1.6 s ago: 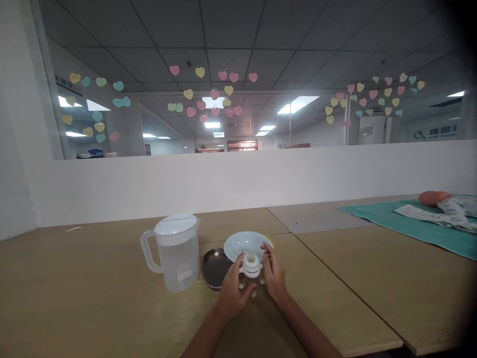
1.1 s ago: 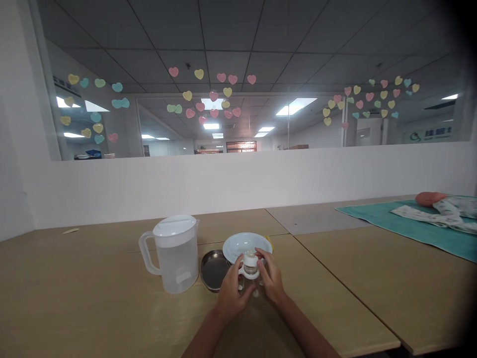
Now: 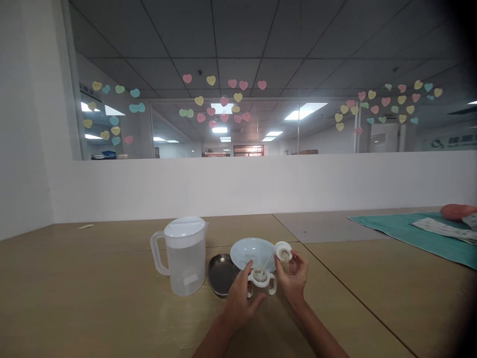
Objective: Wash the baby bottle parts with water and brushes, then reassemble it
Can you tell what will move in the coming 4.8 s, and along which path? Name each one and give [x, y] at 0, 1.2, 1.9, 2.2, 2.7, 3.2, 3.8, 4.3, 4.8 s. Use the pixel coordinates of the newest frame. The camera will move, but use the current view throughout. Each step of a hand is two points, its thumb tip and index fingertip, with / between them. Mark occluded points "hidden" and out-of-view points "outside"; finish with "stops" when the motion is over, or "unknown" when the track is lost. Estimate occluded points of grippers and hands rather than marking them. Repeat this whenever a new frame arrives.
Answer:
white bottle collar ring: [283, 252] [265, 250] [271, 249] [271, 249] [270, 250] [278, 247] [273, 257] [268, 260] [262, 263]
translucent water pitcher: [186, 256] [186, 256] [186, 256] [186, 256] [186, 256] [186, 256] [186, 256] [187, 254] [209, 249]
clear silicone nipple: [284, 254] [265, 248] [272, 246] hidden hidden hidden hidden hidden hidden
left hand: [262, 295]/[252, 263] [263, 296]/[253, 264] [263, 296]/[254, 264] [263, 297]/[254, 264] [263, 296]/[254, 265] [263, 297]/[253, 264] [209, 261]/[194, 255] [203, 255]/[169, 259] [215, 260]/[197, 247]
right hand: [277, 257]/[290, 252] [265, 255]/[267, 246] [269, 252]/[271, 244] [269, 252]/[271, 246] [270, 254]/[273, 246] [278, 258]/[268, 243] [275, 260]/[273, 246] [271, 262]/[267, 262] [270, 257]/[268, 259]

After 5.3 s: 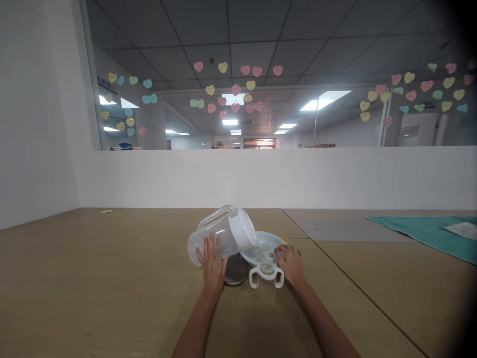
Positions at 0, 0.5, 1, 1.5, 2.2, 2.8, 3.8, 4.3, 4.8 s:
translucent water pitcher: [222, 237] [229, 233] [230, 235] [198, 238] stops
left hand: [225, 251]/[219, 236] [227, 253]/[208, 238] [227, 253]/[211, 239] [212, 246]/[180, 247] [213, 248]/[196, 239] [259, 255]/[265, 257] [260, 266]/[262, 263] [260, 263]/[265, 265] [258, 259]/[263, 260]
right hand: [277, 249]/[276, 252] [277, 247]/[276, 253] [278, 246]/[278, 252] [282, 246]/[280, 252] [290, 255]/[291, 254] [288, 258]/[285, 259] stops

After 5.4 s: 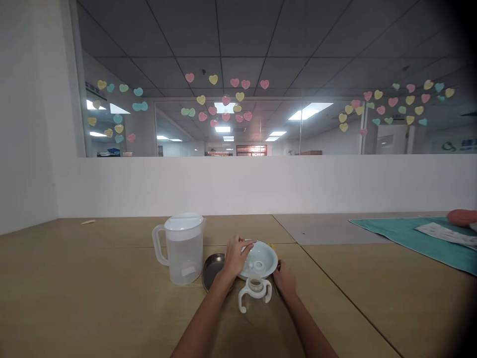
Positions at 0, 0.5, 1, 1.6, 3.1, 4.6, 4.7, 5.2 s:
yellow sponge brush with green handle: [273, 248] [273, 248] [273, 248] [273, 248] [250, 248] [246, 252] stops
clear silicone nipple: hidden hidden [239, 259] [227, 257] [225, 256] [222, 246] stops
left hand: [252, 243]/[255, 240] [257, 263]/[262, 258] [244, 264]/[245, 258] [236, 257]/[227, 241] [233, 255]/[223, 244] [224, 252]/[217, 243] stops
right hand: [274, 266]/[273, 266] [274, 265]/[273, 265] [274, 266]/[275, 266] [274, 266]/[277, 272] [273, 259]/[265, 253] [273, 260]/[264, 254] stops

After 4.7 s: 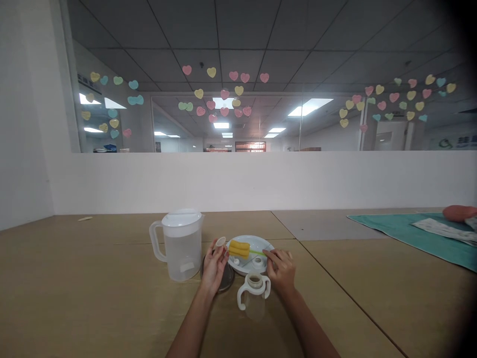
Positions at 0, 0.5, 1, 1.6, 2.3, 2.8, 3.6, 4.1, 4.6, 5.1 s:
yellow sponge brush with green handle: [244, 250] [244, 249] [259, 239] [253, 249] [254, 244] [249, 244] [250, 243] [245, 255] [242, 260] [241, 251]
clear dome bottle cap: [243, 254] [243, 254] [243, 254] [243, 254] [238, 258] [227, 252] [218, 255] [228, 255] [230, 260] [210, 253]
left hand: [223, 247]/[216, 239] [220, 247]/[215, 239] [218, 249]/[214, 246] [226, 257]/[226, 252] [240, 260]/[241, 253] [235, 257]/[233, 247] [232, 254]/[217, 243] [228, 262]/[229, 243] [228, 253]/[231, 248] [218, 251]/[207, 241]
right hand: [271, 257]/[263, 251] [271, 256]/[263, 253] [280, 255]/[275, 248] [275, 256]/[268, 254] [278, 255]/[272, 251] [277, 255]/[269, 253] [275, 253]/[271, 250] [272, 257]/[266, 257] [267, 256]/[261, 258] [268, 256]/[262, 255]

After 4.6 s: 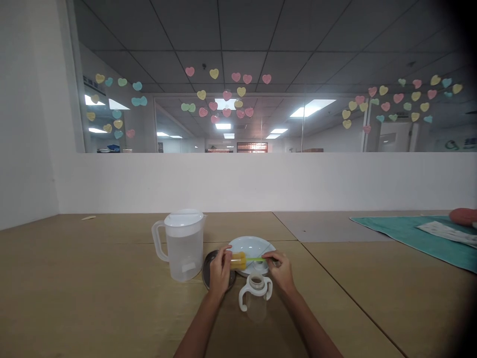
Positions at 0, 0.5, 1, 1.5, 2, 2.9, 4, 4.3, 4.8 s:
yellow sponge brush with green handle: [244, 261] [243, 252] [250, 245] [256, 244] [251, 253] [249, 252] [250, 250] stops
clear dome bottle cap: [233, 261] [213, 253] [217, 259] stops
thin straw with white weighted end: hidden hidden hidden hidden hidden hidden [228, 254] [226, 252] [218, 279]
left hand: [230, 253]/[233, 248] [220, 251]/[209, 241] [213, 259]/[216, 249] [210, 259]/[216, 246] [226, 257]/[231, 254] [245, 258]/[246, 263] [234, 255]/[229, 245] [232, 252]/[228, 245] [212, 260]/[217, 258]
right hand: [269, 257]/[263, 258] [270, 257]/[264, 256] [276, 256]/[269, 255] [279, 258]/[272, 255] [276, 260]/[269, 262] [275, 260]/[268, 261] [279, 256]/[271, 256] stops

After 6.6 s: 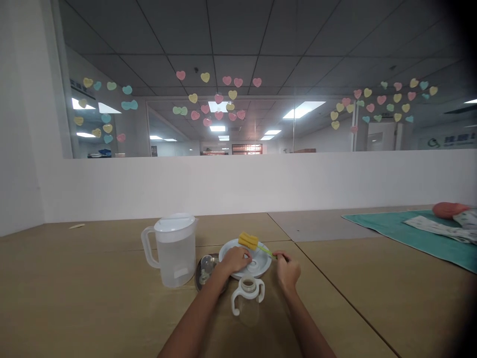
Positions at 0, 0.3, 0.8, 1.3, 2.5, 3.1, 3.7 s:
clear baby bottle with white handles: [248, 298] [248, 298] [248, 298] [248, 298] [253, 297] [245, 287] [210, 262]
white bottle collar ring: [253, 264] [252, 261] [212, 250] [208, 273] [205, 278] [205, 278] hidden
yellow sponge brush with green handle: [253, 244] [255, 243] [250, 246] [253, 247] [252, 247] [251, 244] [243, 255]
left hand: [248, 262]/[250, 261] [252, 269]/[252, 262] [212, 257]/[214, 254] [206, 278]/[209, 266] [243, 303]/[246, 279] [250, 299]/[241, 272] [215, 268]/[222, 256]
right hand: [280, 256]/[273, 255] [282, 256]/[275, 254] [278, 258]/[271, 257] [280, 259]/[274, 257] [279, 258]/[272, 256] [277, 256]/[271, 255] [271, 259]/[267, 262]

